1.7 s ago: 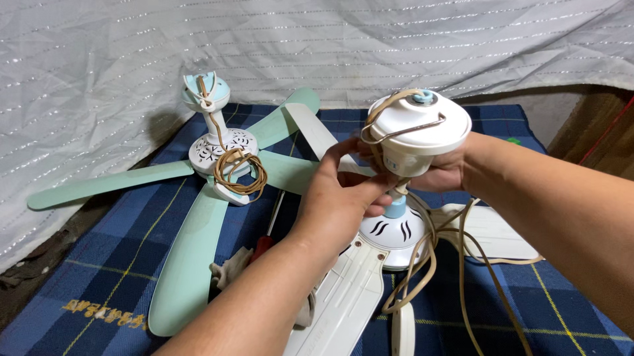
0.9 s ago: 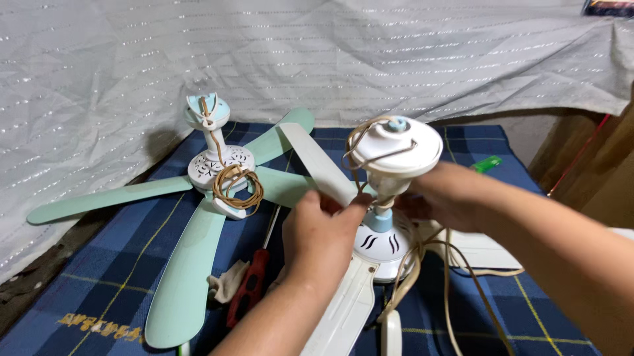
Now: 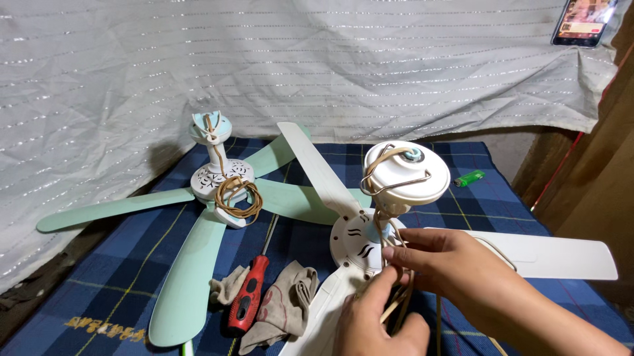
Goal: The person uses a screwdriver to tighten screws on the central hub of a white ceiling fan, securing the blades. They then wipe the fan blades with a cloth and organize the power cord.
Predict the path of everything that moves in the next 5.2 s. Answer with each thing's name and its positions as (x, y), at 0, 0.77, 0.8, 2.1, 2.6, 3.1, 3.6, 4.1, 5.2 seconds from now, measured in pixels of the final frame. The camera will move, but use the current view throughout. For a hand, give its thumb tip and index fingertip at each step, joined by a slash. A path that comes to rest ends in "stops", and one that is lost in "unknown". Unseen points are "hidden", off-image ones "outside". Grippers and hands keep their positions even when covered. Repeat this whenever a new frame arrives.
beige power cord with white switch: (398, 282) (392, 290) (388, 290) (349, 273) (346, 283) (280, 250) (322, 271) (331, 257) (330, 284)
left hand: (407, 317)/(397, 267) (347, 298)/(362, 295) (342, 296)/(357, 294) (413, 336)/(416, 275) (381, 345)/(388, 319) (237, 199)/(234, 193) (288, 232)/(301, 213) (352, 269)/(351, 256) (375, 187)/(374, 190)
right hand: (390, 245)/(383, 250) (397, 248)/(409, 244) (398, 245)/(409, 248) (409, 237)/(404, 243) (414, 239)/(409, 243) (418, 234)/(408, 242) (412, 241)/(401, 252) (415, 237)/(410, 251) (406, 199)/(394, 197)

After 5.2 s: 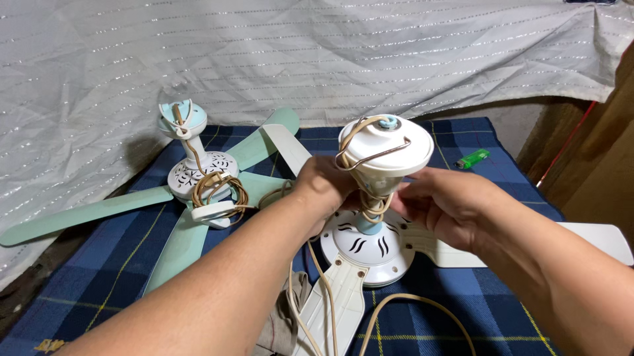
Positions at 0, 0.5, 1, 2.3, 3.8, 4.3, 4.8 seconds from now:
white ceiling fan: (371, 220) (373, 220) (379, 222) (374, 216) (382, 221) (391, 224) (383, 221)
beige power cord with white switch: (325, 277) (325, 274) (331, 278) (402, 231) (405, 234) (412, 250) (420, 243)
left hand: (368, 173)/(368, 176) (384, 184)/(379, 185) (388, 201)/(396, 193) (394, 195)/(379, 188) (338, 205)/(346, 195) (412, 240)/(392, 207) (401, 204)/(374, 186)
right hand: (402, 184)/(389, 182) (401, 187)/(392, 187) (411, 189)/(411, 197) (462, 221)/(449, 239) (441, 214)/(436, 224) (416, 241)/(425, 255) (437, 236)/(439, 249)

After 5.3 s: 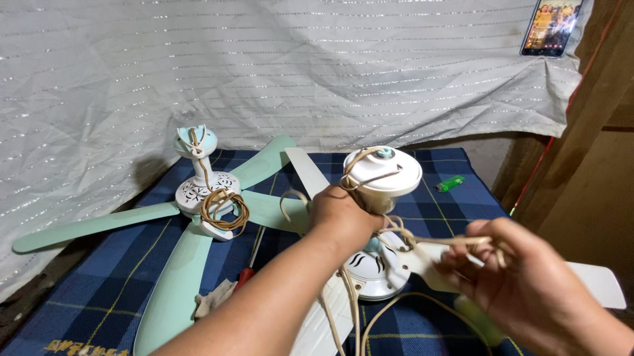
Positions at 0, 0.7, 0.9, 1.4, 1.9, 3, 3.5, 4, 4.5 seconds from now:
beige power cord with white switch: (416, 242) (407, 258) (405, 259) (384, 287) (380, 298) (366, 300) (381, 304) (331, 308) (358, 317)
left hand: (394, 222)/(375, 203) (404, 243)/(392, 220) (405, 238)/(390, 216) (388, 235)/(376, 219) (382, 231)/(369, 227) (350, 276)/(340, 280) (375, 322)/(353, 317) (251, 251)/(251, 252) (358, 300)/(339, 284)
right hand: (477, 224)/(470, 237) (426, 259)/(426, 265) (429, 258)/(428, 264) (408, 301)/(412, 300) outside (353, 254)/(364, 292) (367, 258)/(357, 281) (370, 248)/(382, 266) (363, 244)/(375, 259)

